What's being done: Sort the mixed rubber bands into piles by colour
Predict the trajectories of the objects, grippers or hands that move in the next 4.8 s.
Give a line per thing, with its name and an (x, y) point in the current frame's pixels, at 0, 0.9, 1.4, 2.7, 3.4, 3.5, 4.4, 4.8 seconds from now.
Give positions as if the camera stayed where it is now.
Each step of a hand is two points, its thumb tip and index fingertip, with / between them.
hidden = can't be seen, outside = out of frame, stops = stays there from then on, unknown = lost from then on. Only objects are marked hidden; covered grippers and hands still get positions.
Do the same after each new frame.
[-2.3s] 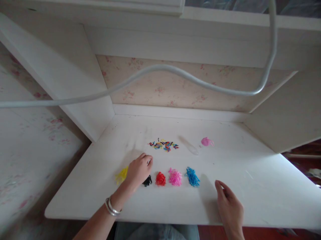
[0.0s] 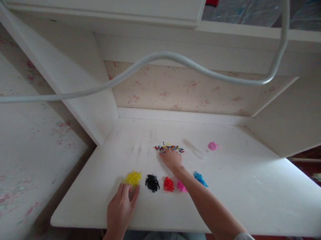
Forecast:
blue rubber band: hidden (164, 150) (167, 153) (201, 183) hidden hidden hidden hidden
left hand: (137, 189)/(131, 193) (134, 191)/(131, 196) (134, 191)/(131, 196) (158, 179)/(153, 183) (158, 181)/(154, 184) (156, 181)/(152, 185) (152, 189)/(148, 192) (150, 189)/(146, 192)
right hand: (162, 153)/(166, 154) (165, 149)/(167, 150) (168, 152)/(167, 154) (205, 186)/(200, 181) (208, 182)/(202, 180) (209, 182)/(203, 182) (210, 183)/(204, 181) (216, 182)/(210, 182)

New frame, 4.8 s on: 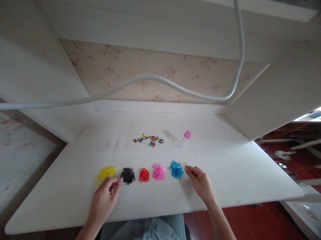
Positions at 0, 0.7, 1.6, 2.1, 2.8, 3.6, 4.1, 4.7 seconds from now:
yellow rubber band: (184, 167) (102, 172) hidden hidden hidden hidden hidden hidden
red rubber band: hidden hidden (132, 141) (134, 141) (134, 140) (144, 165) stops
left hand: (121, 182)/(118, 186) (120, 195)/(115, 208) (129, 156)/(128, 157) (133, 140)/(133, 141) (134, 141)/(133, 142) (139, 151)/(140, 152) (138, 140)/(137, 139) (137, 137)/(136, 139)
right hand: (187, 168)/(184, 169) (106, 171)/(107, 175) (198, 172)/(198, 172) (197, 172)/(195, 171) stops

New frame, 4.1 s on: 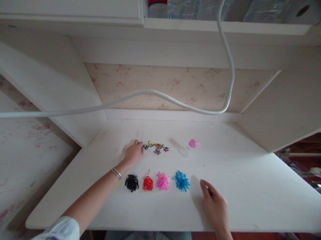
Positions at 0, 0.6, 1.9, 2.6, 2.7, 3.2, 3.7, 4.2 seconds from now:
red rubber band: hidden (143, 146) (150, 176) hidden hidden hidden hidden hidden
left hand: (143, 148)/(142, 146) (143, 144)/(141, 146) (143, 174)/(151, 175) (147, 180)/(153, 183) (149, 181)/(153, 184) (146, 180)/(149, 186) (122, 197)/(128, 197) (113, 200)/(118, 199)
right hand: (202, 184)/(201, 183) (202, 184)/(201, 183) (202, 185)/(201, 184) (202, 186)/(201, 185) (202, 186)/(201, 185) (202, 186)/(201, 185) (192, 183)/(193, 182) (149, 152)/(150, 153)

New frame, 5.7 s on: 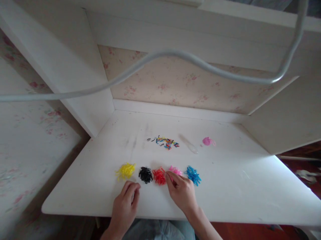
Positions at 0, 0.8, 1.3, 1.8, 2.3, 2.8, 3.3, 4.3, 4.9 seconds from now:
black rubber band: (148, 139) (149, 139) (149, 159) hidden hidden hidden hidden hidden hidden
black rubber band: hidden hidden hidden hidden hidden hidden hidden (160, 148) (144, 171)
left hand: (138, 190)/(140, 188) (152, 142)/(149, 142) (150, 161)/(148, 162) (151, 187)/(152, 184) (149, 190)/(152, 181) (148, 187)/(153, 176) (146, 188)/(152, 177) (136, 189)/(135, 190) (135, 190)/(135, 191)
right hand: (169, 176)/(166, 179) (197, 190)/(194, 203) (195, 190)/(193, 203) (194, 190)/(192, 201) (193, 190)/(192, 202) (193, 190)/(192, 202) (192, 186)/(190, 197) (161, 148)/(162, 150) (148, 169)/(149, 175)

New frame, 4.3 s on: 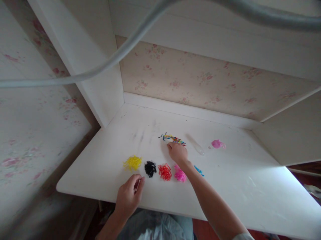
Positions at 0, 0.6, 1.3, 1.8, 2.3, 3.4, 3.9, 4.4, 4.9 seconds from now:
black rubber band: (168, 145) (151, 165) hidden hidden hidden hidden hidden hidden hidden
black rubber band: (160, 136) (160, 136) (160, 136) (160, 137) (150, 161) hidden hidden hidden hidden
left hand: (143, 181)/(142, 182) (142, 182)/(142, 182) (157, 146)/(156, 146) (160, 137)/(159, 138) (151, 159)/(151, 160) (125, 168)/(125, 171) (126, 171)/(127, 175) stops
right hand: (169, 145)/(169, 147) (156, 163)/(156, 170) (213, 191)/(209, 186) (210, 192)/(206, 186) (209, 190)/(205, 186) (187, 160)/(183, 154) (167, 138)/(165, 135) (166, 138)/(165, 140) (170, 138)/(168, 138)

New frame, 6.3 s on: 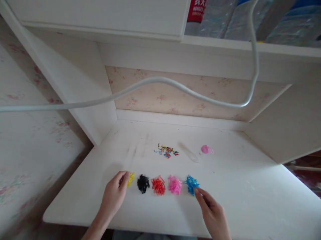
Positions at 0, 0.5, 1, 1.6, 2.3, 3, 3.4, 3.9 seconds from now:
black rubber band: (159, 145) (161, 142) (155, 144) (144, 176) hidden hidden hidden hidden
left hand: (130, 174)/(131, 174) (158, 145)/(162, 144) (153, 144)/(153, 143) (142, 176)/(141, 179) (142, 178)/(140, 179) (140, 194)/(139, 200) stops
right hand: (195, 191)/(193, 189) (212, 194)/(209, 193) (211, 194)/(207, 194) (208, 195)/(205, 194) (208, 194)/(206, 194) (183, 160)/(182, 156) (179, 152)/(179, 153) (183, 152)/(181, 154)

